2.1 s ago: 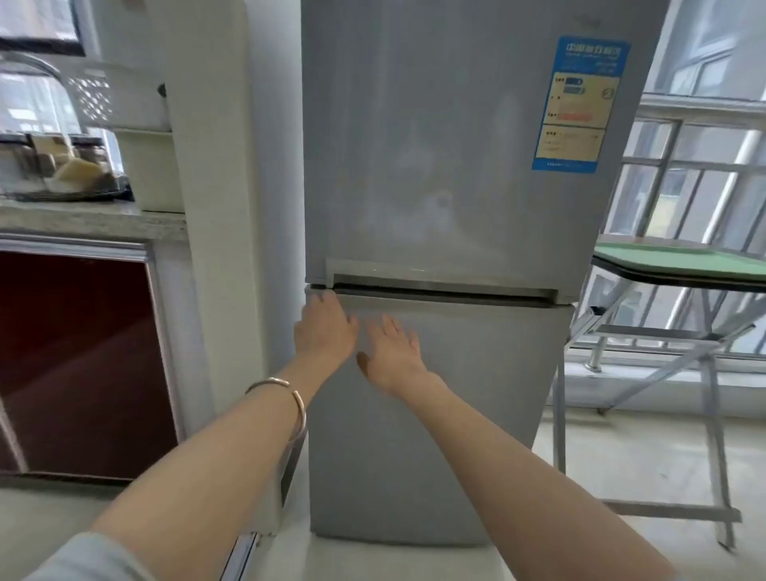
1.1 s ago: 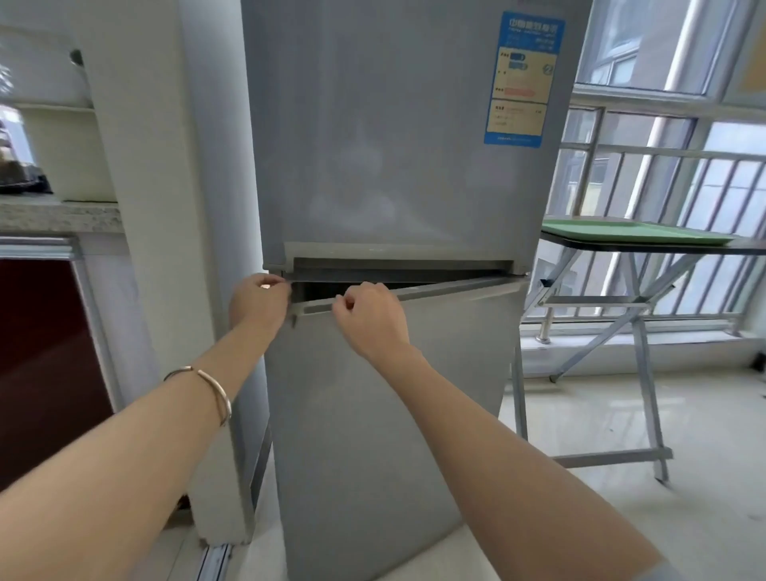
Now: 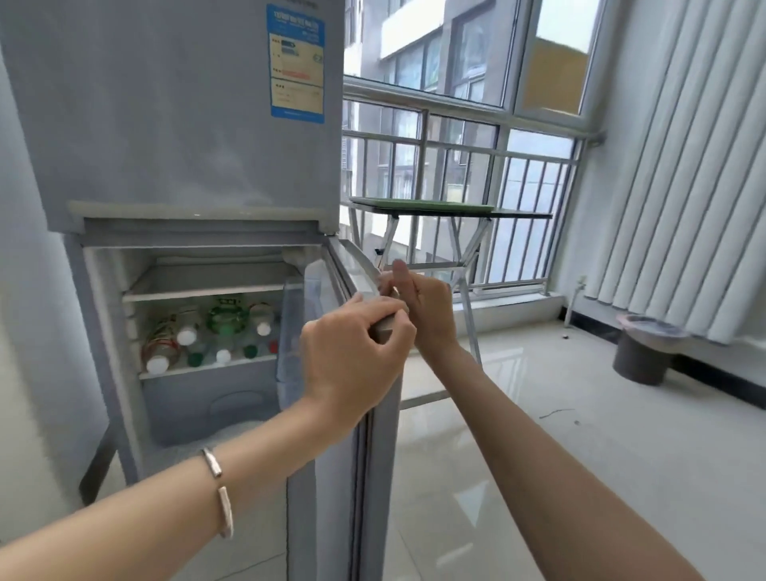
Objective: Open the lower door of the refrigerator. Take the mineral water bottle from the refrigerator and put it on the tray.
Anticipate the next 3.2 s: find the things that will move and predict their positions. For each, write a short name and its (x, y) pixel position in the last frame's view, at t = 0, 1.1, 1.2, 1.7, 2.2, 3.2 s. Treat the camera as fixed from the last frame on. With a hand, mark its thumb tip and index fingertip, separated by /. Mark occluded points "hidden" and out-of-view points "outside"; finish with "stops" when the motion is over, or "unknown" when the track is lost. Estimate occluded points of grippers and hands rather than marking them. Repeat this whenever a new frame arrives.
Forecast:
gray lower refrigerator door: (347, 431) (424, 401) (443, 380) stops
water bottle with white cap and red-white label: (260, 316) (260, 316) (260, 316) (260, 316) (261, 316) (289, 260)
left hand: (395, 310)/(413, 312) (447, 302)/(455, 293) (408, 291)/(408, 286) (256, 342)/(260, 327) (253, 335)/(259, 327) (311, 248)/(290, 239)
right hand: (396, 260)/(378, 300) (455, 264)/(448, 250) (406, 270)/(396, 258) (262, 337)/(258, 328) (262, 328)/(271, 322) (289, 281)/(306, 236)

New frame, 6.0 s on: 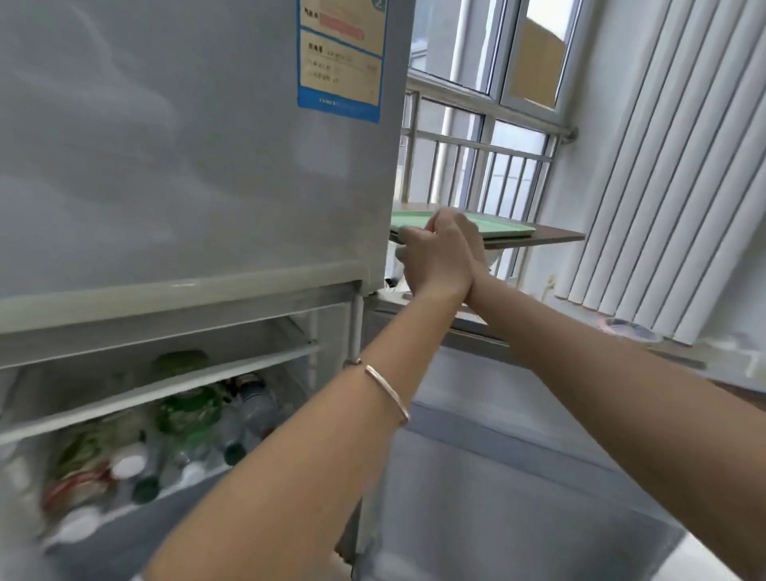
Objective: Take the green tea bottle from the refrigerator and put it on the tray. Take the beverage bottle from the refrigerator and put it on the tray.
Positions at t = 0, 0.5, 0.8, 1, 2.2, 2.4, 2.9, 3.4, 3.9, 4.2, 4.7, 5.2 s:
large green tea bottle: (187, 405) (187, 405) (184, 404) (182, 405) (252, 434) (297, 384) (455, 173) (457, 164) (420, 173) (415, 174) stops
left hand: (436, 220)/(423, 232) (243, 385)/(249, 386) (212, 417)/(216, 434) (210, 416)/(216, 428) (293, 347)/(267, 359) (350, 266)/(339, 239) (437, 155)/(411, 125) (443, 206)/(437, 204) (414, 227)/(410, 224) (418, 229)/(414, 226) (418, 208)/(422, 203) (425, 242)/(425, 217)

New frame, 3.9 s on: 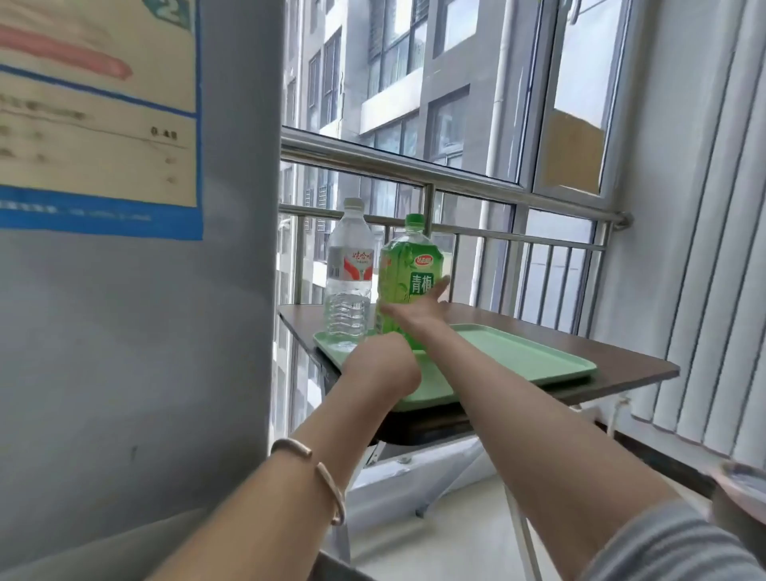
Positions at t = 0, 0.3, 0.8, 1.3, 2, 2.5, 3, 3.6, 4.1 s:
large green tea bottle: (409, 284) (400, 286) (391, 292) stops
clear beverage bottle with white cap and green neck band: outside outside outside outside outside outside outside outside (488, 251)
left hand: (388, 371)/(387, 362) (393, 376)/(392, 366) (383, 350)/(394, 338) (326, 482)/(341, 412) outside outside outside outside (441, 403)/(439, 322)
right hand: (376, 303)/(451, 277) (367, 308)/(440, 279) (394, 314)/(405, 304) (348, 393)/(353, 437) outside outside outside outside (450, 267)/(512, 261)

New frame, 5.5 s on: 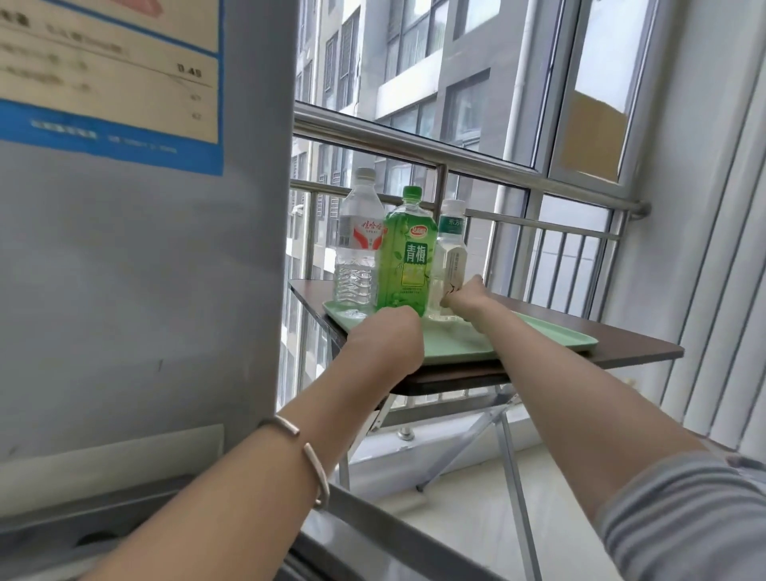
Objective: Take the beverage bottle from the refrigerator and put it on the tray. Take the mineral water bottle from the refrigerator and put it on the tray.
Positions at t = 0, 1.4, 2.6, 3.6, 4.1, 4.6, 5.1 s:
left hand: (404, 341)/(403, 349) outside outside outside outside outside unknown
right hand: (444, 303)/(470, 284) outside outside outside outside outside outside

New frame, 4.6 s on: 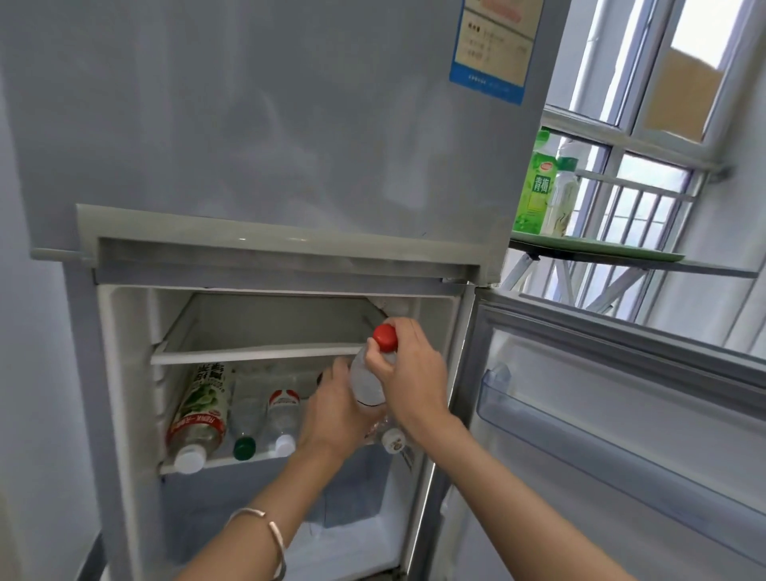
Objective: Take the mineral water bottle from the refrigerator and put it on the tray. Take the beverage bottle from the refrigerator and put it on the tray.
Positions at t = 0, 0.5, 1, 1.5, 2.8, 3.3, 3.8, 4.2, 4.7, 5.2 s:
water bottle with red cap: (372, 379) (494, 290) (750, 98) (598, 197) (587, 191) stops
clear beverage bottle with cartoon label: (393, 438) (393, 438) (393, 438) (393, 438) (393, 438) (393, 438) (377, 401) (389, 407) (451, 325) (641, 198)
left hand: (394, 403)/(357, 375) (558, 302)/(490, 225) (626, 198)/(616, 202) (559, 246)/(560, 249) (587, 216)/(594, 221) (390, 409)/(386, 410) (346, 438)/(351, 421) (405, 392)/(395, 363) (495, 304)/(483, 275) (724, 138)/(630, 124)
right hand: (368, 341)/(378, 330) (467, 366)/(485, 306) (688, 169)/(723, 134) (586, 221)/(607, 201) (590, 209)/(603, 227) (405, 411)/(406, 411) (389, 424)/(399, 407) (390, 364)/(395, 348) (476, 265)/(492, 207) (597, 231)/(626, 193)

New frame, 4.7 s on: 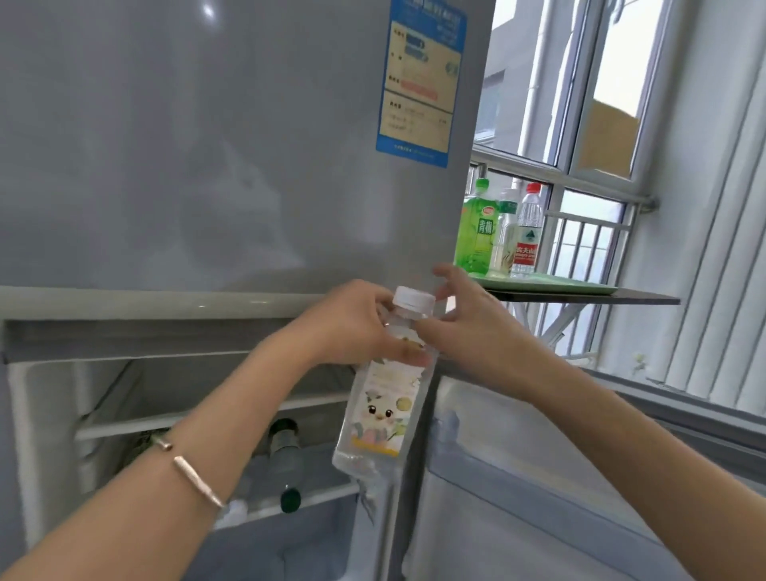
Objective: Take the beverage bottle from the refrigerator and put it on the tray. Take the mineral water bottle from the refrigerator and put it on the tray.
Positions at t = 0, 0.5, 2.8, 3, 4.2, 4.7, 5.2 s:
clear beverage bottle with cartoon label: (385, 386) (552, 255) hidden hidden (473, 222) stops
water bottle with dark green cap and green label: (285, 461) (285, 461) (285, 461) (273, 458) (346, 452) (513, 284) (554, 184)
left hand: (430, 359)/(420, 330) (615, 204)/(543, 187) (355, 436)/(341, 459) (319, 464)/(316, 472) (369, 428)/(355, 411) (542, 272)/(491, 248) (535, 191)/(525, 176)
right hand: (408, 323)/(425, 263) (519, 285)/(546, 245) (321, 454)/(304, 469) (282, 495)/(292, 477) (350, 426)/(374, 384) (467, 317)/(558, 207) (526, 221)/(559, 173)

